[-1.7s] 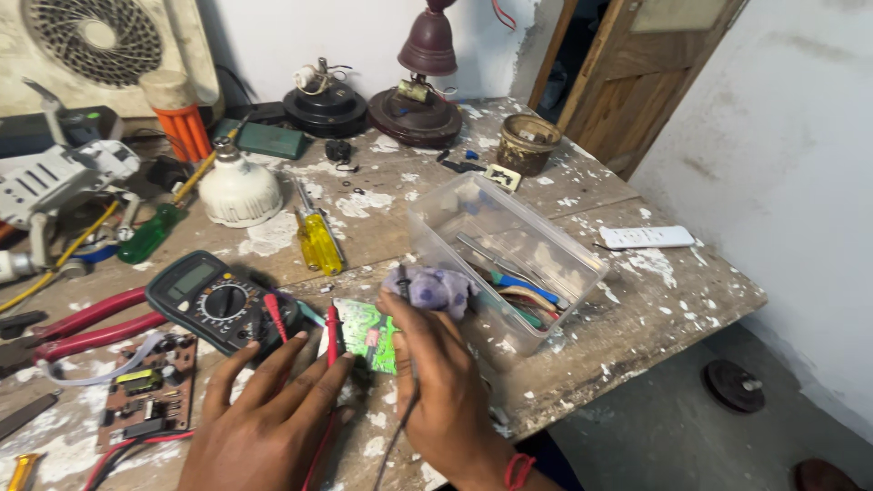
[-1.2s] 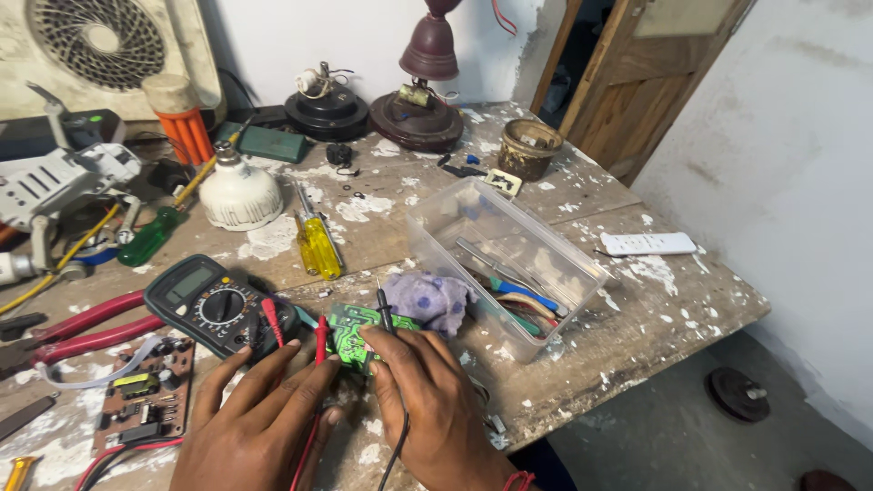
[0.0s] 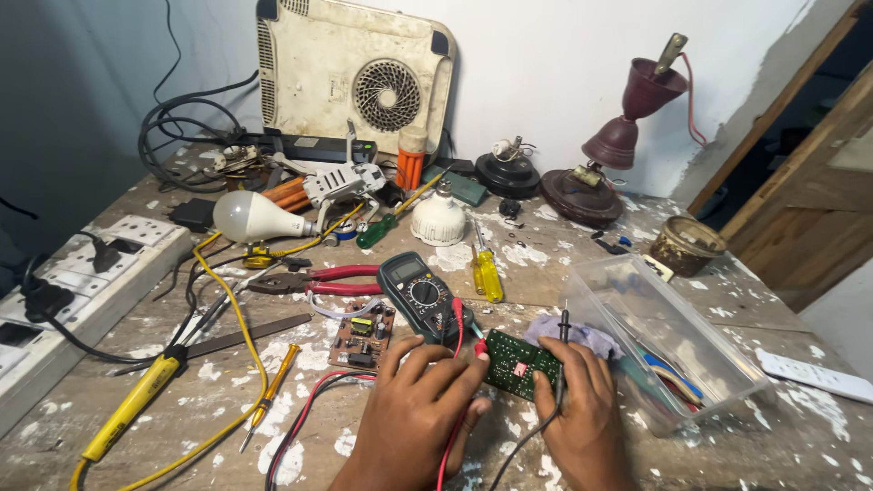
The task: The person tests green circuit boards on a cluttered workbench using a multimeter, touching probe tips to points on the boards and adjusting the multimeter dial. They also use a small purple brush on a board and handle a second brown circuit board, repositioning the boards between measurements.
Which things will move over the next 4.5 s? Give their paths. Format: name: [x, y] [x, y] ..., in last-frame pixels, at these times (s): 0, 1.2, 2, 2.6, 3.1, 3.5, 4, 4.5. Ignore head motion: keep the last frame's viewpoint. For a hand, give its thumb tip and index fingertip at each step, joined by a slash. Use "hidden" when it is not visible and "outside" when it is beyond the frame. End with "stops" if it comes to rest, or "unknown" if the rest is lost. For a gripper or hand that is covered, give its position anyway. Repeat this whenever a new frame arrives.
red multimeter probe: [479, 352] [487, 376] [485, 360] [488, 359] stops
black multimeter probe: [563, 338] [553, 380] [553, 382] [547, 380] [545, 383] [545, 383] [550, 389] [553, 387]
left hand: [483, 402]/[481, 361] [463, 412]/[472, 378] [456, 401]/[469, 368] [457, 406]/[473, 368] [460, 405]/[474, 372] stops
right hand: [538, 377]/[548, 338] [553, 395]/[561, 361] [538, 377]/[548, 371] [535, 379]/[545, 372] [531, 380]/[541, 369] [530, 382]/[539, 370] [529, 382]/[539, 370] [531, 375]/[541, 367]

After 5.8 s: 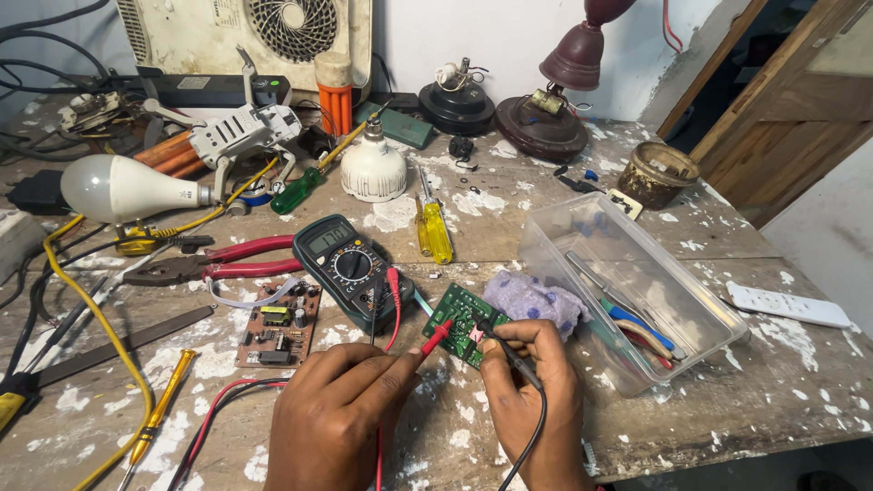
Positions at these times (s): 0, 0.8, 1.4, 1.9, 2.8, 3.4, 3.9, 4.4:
green-backed circuit board with wires: [468, 325] [468, 326] [469, 326] [469, 326] [452, 326] [439, 358] stops
red multimeter probe: [435, 338] [436, 339] [437, 338] [436, 338] [370, 310] [273, 276] [349, 188] [370, 145]
black multimeter probe: [507, 351] [509, 346] [508, 346] [507, 345] [485, 318] [316, 307] [340, 235] [398, 189]
left hand: [404, 393]/[412, 360] [404, 393]/[412, 360] [406, 392]/[411, 358] [407, 391]/[413, 357] [354, 348]/[339, 321] [246, 327]/[265, 286] [343, 363]/[289, 317] outside/[367, 479]
right hand: [489, 345]/[501, 334] [489, 337]/[503, 327] [489, 335]/[503, 327] [488, 336]/[501, 327] [464, 333]/[467, 311] [343, 332]/[297, 272] [351, 207]/[329, 211] [382, 152]/[376, 153]

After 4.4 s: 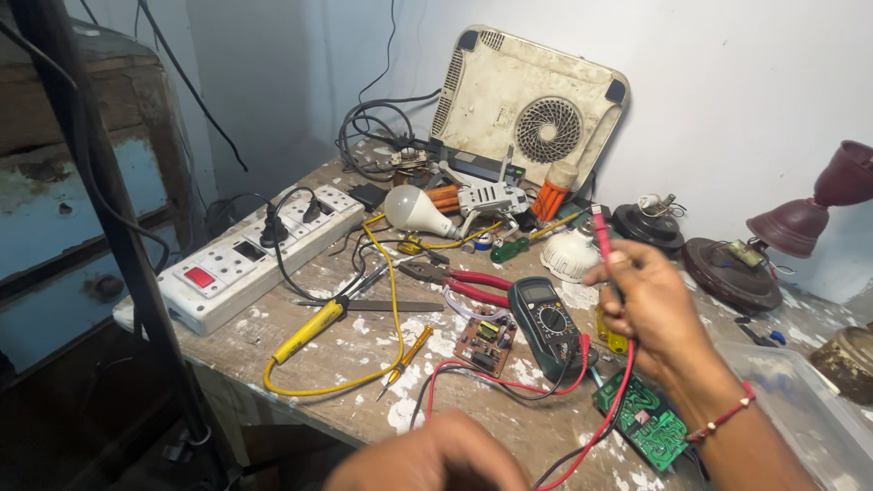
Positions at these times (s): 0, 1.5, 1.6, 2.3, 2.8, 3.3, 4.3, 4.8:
green-backed circuit board with wires: [642, 419] [642, 419] [642, 419] [642, 419] [642, 419] [656, 413] [740, 378] [718, 391]
red multimeter probe: [603, 243] [392, 335] [377, 336] [313, 334] [388, 295] [432, 301] [416, 319] [416, 319]
black multimeter probe: [612, 282] [407, 330] [389, 328] [325, 321] [402, 295] [428, 295] [443, 333] [443, 333]
left hand: outside [419, 329]/[436, 332] [403, 327]/[417, 331] [337, 310]/[354, 314] [414, 302]/[400, 328] [442, 326]/[411, 327] [668, 374]/[641, 344] [642, 370]/[634, 359]
right hand: [613, 251]/[602, 249] [470, 389]/[458, 359] [485, 400]/[462, 384] [618, 394]/[607, 382] [583, 430]/[574, 410] [625, 443]/[637, 385] [740, 378]/[684, 367] [721, 399]/[659, 385]

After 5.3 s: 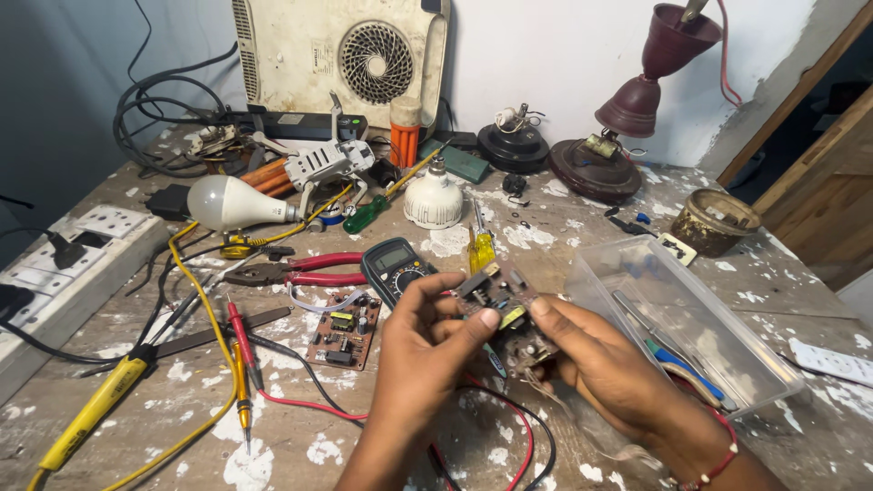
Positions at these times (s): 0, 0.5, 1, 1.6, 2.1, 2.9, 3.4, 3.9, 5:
green-backed circuit board with wires: [509, 322] [434, 363] [417, 357] [422, 364] [412, 363] [421, 364] [431, 392] [442, 396] [446, 392]
purple and mint toothbrush: [495, 361] [476, 328] [521, 295] [478, 341] [466, 347] [501, 339] [531, 308] [552, 300] [526, 310]
left hand: [489, 317]/[466, 281] [416, 330]/[390, 299] [415, 338]/[390, 307] [410, 335]/[382, 307] [398, 332]/[373, 308] [406, 339]/[382, 309] [413, 358]/[406, 313] [426, 365]/[415, 316] [427, 363]/[412, 315]
right hand: [543, 304]/[504, 319] [485, 346]/[493, 337] [548, 327]/[548, 304] [524, 409]/[505, 359] [511, 418]/[494, 374] [530, 371]/[532, 347] [567, 314]/[550, 304] [590, 303]/[571, 286] [565, 318]/[549, 301]

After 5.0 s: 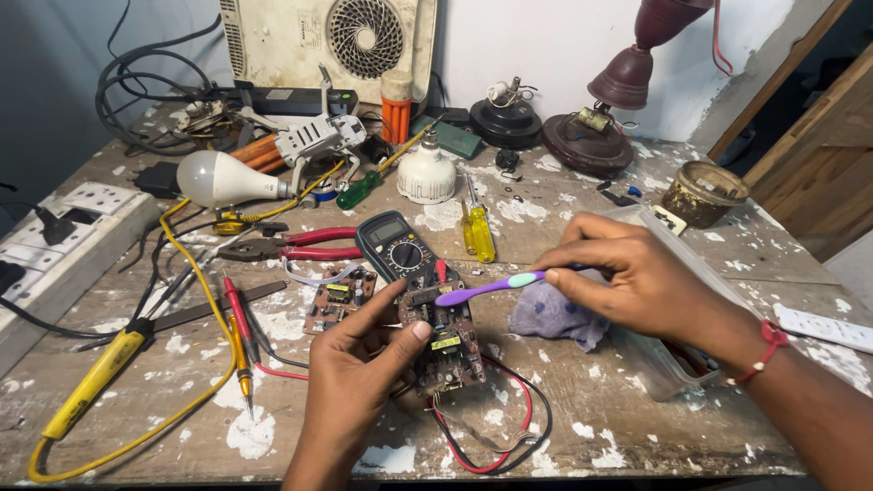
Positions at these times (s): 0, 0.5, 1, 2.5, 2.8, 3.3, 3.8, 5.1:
green-backed circuit board with wires: [443, 338] [441, 337] [433, 332] [419, 311] [408, 308] [411, 309] [442, 336] [380, 305]
purple and mint toothbrush: [520, 280] [529, 270] [528, 274] [520, 272] [481, 280] [510, 245] [452, 249] [439, 287]
left hand: [422, 333]/[406, 288] [423, 330]/[406, 286] [412, 325]/[395, 284] [391, 312]/[369, 277] [378, 309]/[356, 276] [383, 311]/[362, 273] [421, 317]/[402, 278] [404, 341]/[347, 291]
right hand: [558, 286]/[542, 270] [564, 275]/[549, 261] [565, 282]/[549, 272] [550, 280]/[541, 269] [513, 286]/[505, 275] [540, 258]/[537, 251] [466, 298]/[450, 304] [455, 296]/[453, 299]

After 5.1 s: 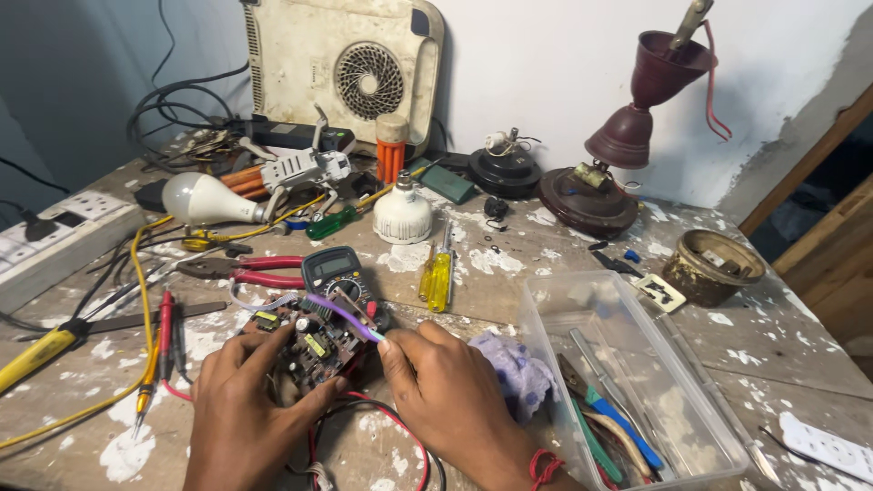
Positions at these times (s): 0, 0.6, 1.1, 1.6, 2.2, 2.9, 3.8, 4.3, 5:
green-backed circuit board with wires: [321, 344] [332, 338] [330, 337] [324, 333] [331, 336] [333, 328] [471, 370] [469, 401] [469, 401]
purple and mint toothbrush: [372, 334] [398, 345] [395, 346] [386, 355] [388, 355] [389, 355] [510, 378] [498, 438] [479, 434]
left hand: [338, 386]/[290, 324] [352, 383]/[303, 314] [346, 380]/[298, 320] [337, 374]/[286, 317] [339, 379]/[294, 316] [344, 373]/[298, 316] [481, 427]/[439, 349] [459, 469]/[433, 379] [433, 454]/[434, 381]
right hand: [384, 346]/[390, 348] [414, 360]/[418, 352] [408, 363]/[411, 353] [397, 372]/[404, 363] [397, 371]/[402, 363] [398, 375]/[406, 365] [515, 405]/[526, 385] [515, 485]/[505, 424] [496, 489]/[479, 426]

